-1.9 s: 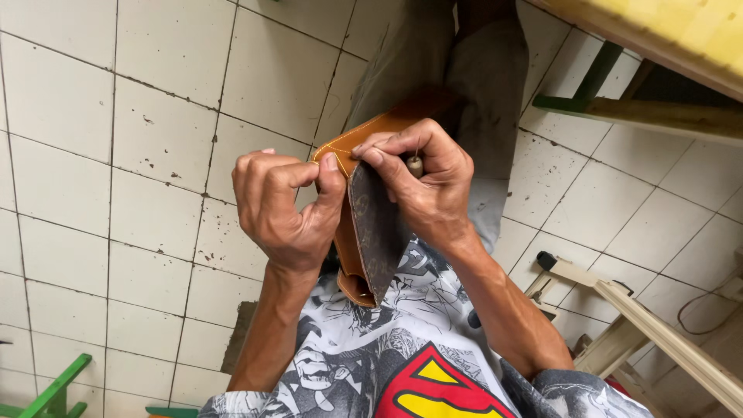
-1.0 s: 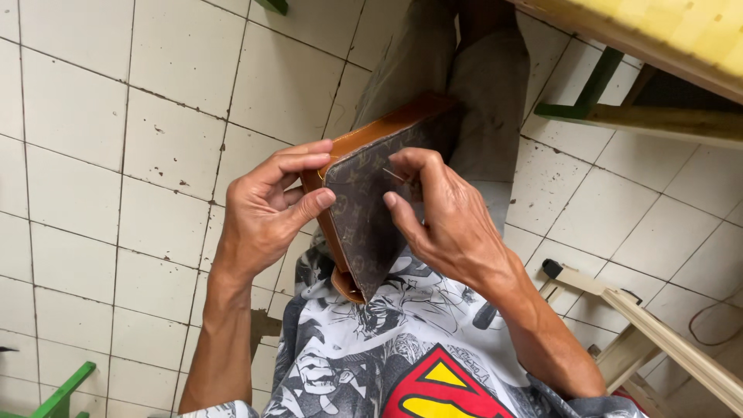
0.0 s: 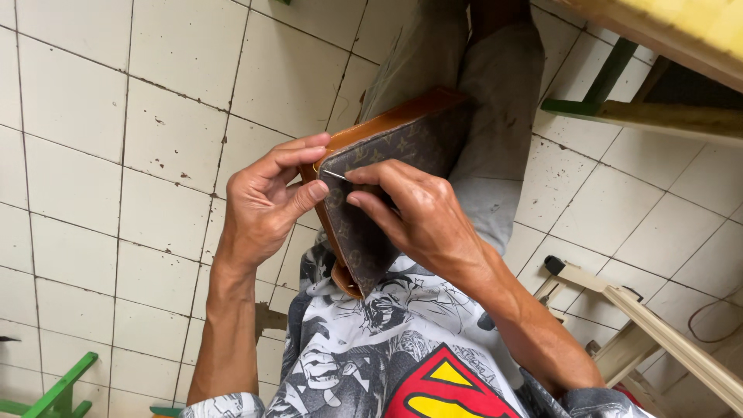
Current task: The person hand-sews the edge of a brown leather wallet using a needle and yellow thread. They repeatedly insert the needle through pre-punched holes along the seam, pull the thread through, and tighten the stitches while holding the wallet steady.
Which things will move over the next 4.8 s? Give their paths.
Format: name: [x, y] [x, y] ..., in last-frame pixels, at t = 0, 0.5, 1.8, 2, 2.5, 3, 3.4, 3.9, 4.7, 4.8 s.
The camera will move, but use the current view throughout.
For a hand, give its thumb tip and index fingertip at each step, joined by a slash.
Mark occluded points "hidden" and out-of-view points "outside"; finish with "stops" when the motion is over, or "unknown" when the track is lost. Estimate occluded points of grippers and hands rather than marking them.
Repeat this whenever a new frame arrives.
brown leather wallet: [377, 180] [368, 181] [443, 213] [473, 222] [483, 235] [479, 225] [466, 223] [449, 221] [438, 224] [434, 222]
stitching awl needle with wooden handle: [352, 182] [340, 182] [521, 259] [561, 279] [564, 291] [551, 279] [545, 278] [520, 259] [514, 255] [509, 252]
yellow thread: [316, 170] [316, 170] [451, 241] [503, 268] [520, 288] [512, 271] [488, 269] [465, 262] [451, 268] [446, 268]
left hand: [325, 187]/[323, 155] [314, 187]/[314, 155] [449, 251]/[456, 214] [488, 275]/[502, 243] [507, 280]/[518, 253] [506, 273]/[514, 243] [491, 271]/[494, 247] [468, 267]/[474, 242] [459, 258]/[451, 249] [455, 258]/[449, 251]
right hand: [353, 199]/[353, 179] [342, 197]/[339, 178] [486, 267]/[491, 247] [523, 280]/[528, 264] [537, 281]/[538, 275] [538, 276]/[530, 267] [512, 265]/[514, 262] [495, 261]/[494, 254] [483, 255]/[486, 250] [479, 256]/[482, 250]

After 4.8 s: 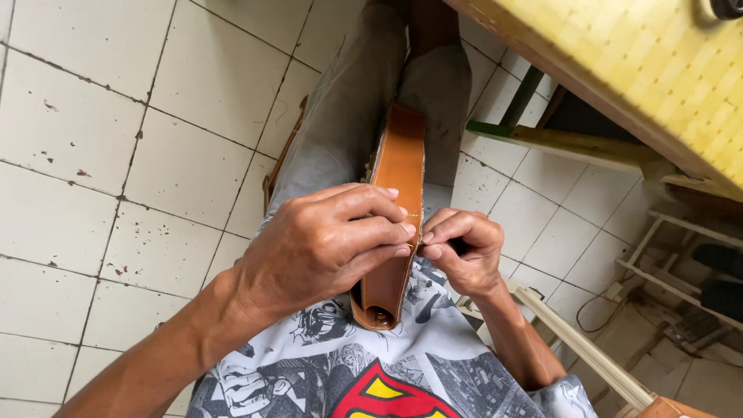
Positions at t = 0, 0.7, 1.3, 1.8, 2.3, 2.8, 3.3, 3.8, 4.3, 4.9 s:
brown leather wallet: [391, 209] [384, 211] [386, 209] [395, 214] [388, 212] [395, 208] [398, 205] [399, 201] [403, 211] [416, 212]
stitching awl needle with wooden handle: [453, 244] [447, 251] [420, 240] [427, 245] [448, 247] [442, 247] [432, 247] [409, 240] [424, 250] [454, 258]
yellow thread: [412, 240] [402, 238] [402, 235] [413, 241] [405, 240] [397, 238] [383, 232] [371, 228] [400, 243] [425, 247]
left hand: [410, 244]/[404, 237] [403, 249]/[399, 234] [405, 244]/[401, 230] [414, 252]/[409, 236] [409, 248]/[403, 235] [384, 235]/[371, 232] [366, 234]/[366, 224] [362, 235]/[365, 225] [381, 251]/[391, 249] [399, 249]/[410, 250]
right hand: [427, 248]/[429, 243] [418, 248]/[422, 245] [422, 245]/[421, 240] [429, 248]/[430, 249] [421, 248]/[425, 246] [418, 249]/[420, 243] [401, 247]/[411, 242] [382, 242]/[392, 235] [410, 250]/[419, 247] [433, 253]/[443, 248]

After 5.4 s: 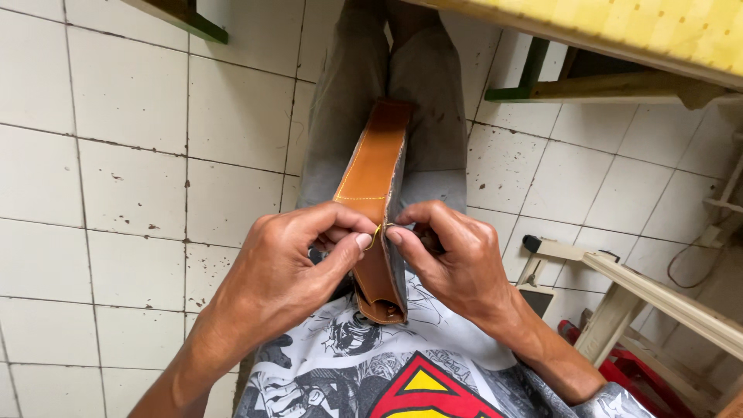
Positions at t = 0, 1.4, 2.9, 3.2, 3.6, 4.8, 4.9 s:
brown leather wallet: [374, 209] [338, 189] [338, 189] [338, 189] [338, 189] [309, 194] [308, 193]
stitching awl needle with wooden handle: [418, 232] [363, 194] [368, 209] [366, 206] [385, 209] [326, 189] [317, 189]
yellow thread: [377, 230] [314, 180] [297, 187] [295, 185] [294, 187] [264, 195] [265, 196]
left hand: [363, 235]/[370, 238] [249, 185]/[260, 179] [211, 185]/[223, 174] [212, 185]/[223, 175] [210, 176]/[214, 159] [251, 198]/[248, 183] [249, 198]/[247, 187]
right hand: [393, 230]/[406, 225] [361, 178]/[355, 193] [344, 201]/[350, 206] [343, 198]/[348, 205] [363, 202]/[362, 203] [291, 204]/[289, 176] [285, 193]/[285, 182]

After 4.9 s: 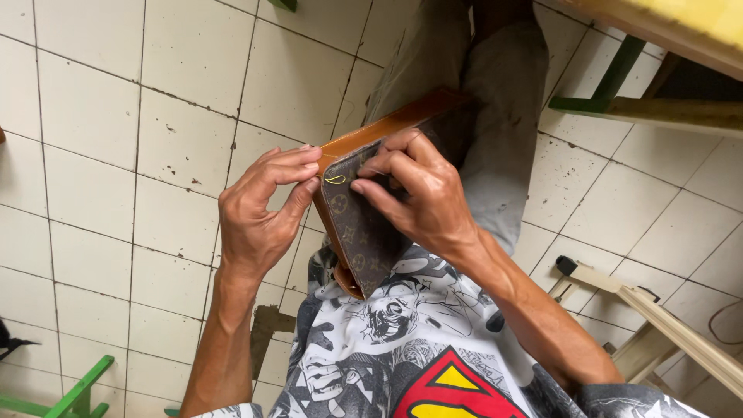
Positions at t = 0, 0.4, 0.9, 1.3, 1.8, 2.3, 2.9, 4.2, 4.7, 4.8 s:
brown leather wallet: [377, 183] [382, 182] [394, 184] [381, 189] [379, 190] [376, 194] [382, 182] [376, 180] [389, 197] [402, 206]
stitching awl needle with wooden handle: [390, 182] [393, 196] [434, 171] [395, 158] [391, 159] [378, 162] [552, 218] [343, 177] [383, 205] [414, 220]
yellow thread: [333, 179] [342, 180] [329, 186] [338, 154] [332, 153] [313, 171] stops
left hand: [320, 180]/[320, 169] [325, 173]/[322, 173] [264, 191]/[282, 220] [331, 177]/[326, 164] [315, 169]/[314, 187] [304, 194]/[265, 149] [324, 187]/[317, 153] [328, 195]/[322, 160] [355, 217]/[354, 175] [383, 231]/[383, 191]
right hand: [357, 180]/[359, 169] [379, 201]/[383, 194] [388, 163]/[400, 162] [352, 156]/[369, 160] [348, 153]/[371, 158] [334, 164]/[353, 163] [521, 221]/[544, 193] [357, 198]/[343, 174] [405, 226]/[386, 200] [446, 238]/[418, 214]

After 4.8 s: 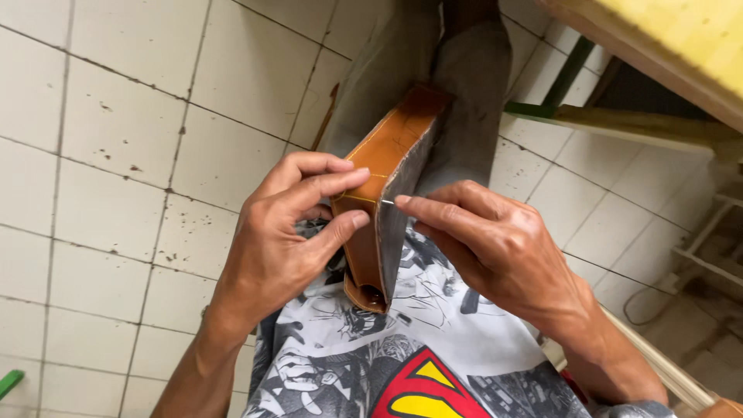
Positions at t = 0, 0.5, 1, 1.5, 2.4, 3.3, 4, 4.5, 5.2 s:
brown leather wallet: [383, 192] [446, 219] [450, 217] [451, 212] [361, 186] [469, 213] [455, 213] [443, 210] [442, 209]
stitching awl needle with wooden handle: [397, 206] [486, 259] [496, 262] [493, 261] [335, 214] [509, 289] [516, 301] [500, 277] [493, 281]
yellow thread: [362, 199] [448, 253] [455, 257] [450, 256] [305, 207] [481, 279] [461, 273] [451, 265] [452, 267]
left hand: [364, 217]/[366, 175] [457, 261]/[456, 231] [466, 263]/[467, 235] [469, 263]/[466, 234] [323, 228]/[317, 184] [491, 279]/[491, 267] [469, 282]/[470, 261] [458, 274]/[462, 251] [456, 274]/[459, 251]
right hand: [428, 224]/[402, 199] [516, 274]/[487, 259] [526, 281]/[500, 264] [510, 272]/[493, 259] [344, 232]/[340, 214] [517, 288]/[504, 287] [488, 276]/[485, 279] [471, 275]/[472, 267] [467, 275]/[471, 272]

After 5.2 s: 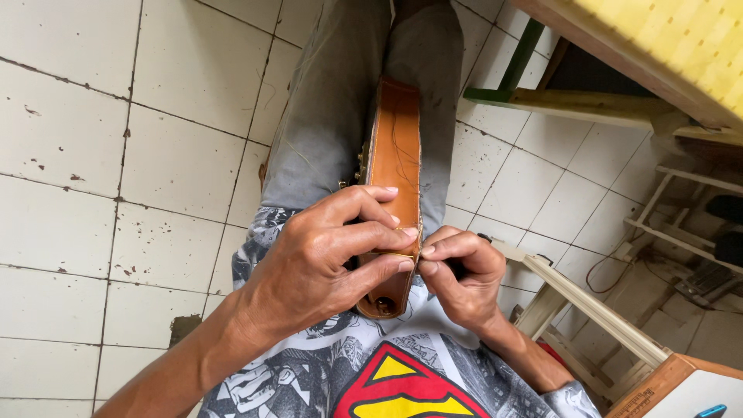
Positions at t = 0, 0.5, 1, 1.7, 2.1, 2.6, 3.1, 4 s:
brown leather wallet: [391, 195] [391, 200] [380, 202] [376, 196] [366, 197] [363, 193] [400, 194] [416, 194]
stitching awl needle with wooden handle: [450, 265] [452, 269] [436, 266] [435, 271] [427, 265] [417, 255] [457, 256] [466, 259]
yellow thread: [404, 254] [401, 261] [389, 260] [384, 253] [371, 249] [360, 236] [431, 257] [434, 254]
left hand: [409, 261]/[411, 238] [406, 267]/[408, 248] [395, 264]/[392, 251] [388, 261]/[387, 243] [377, 260]/[375, 239] [345, 235]/[332, 234] [395, 267]/[415, 275] [429, 265]/[437, 230]
right hand: [425, 261]/[429, 258] [429, 271]/[423, 260] [418, 263]/[414, 261] [408, 260]/[410, 255] [401, 255]/[404, 251] [385, 248]/[398, 241] [437, 254]/[440, 246] [445, 255]/[451, 253]

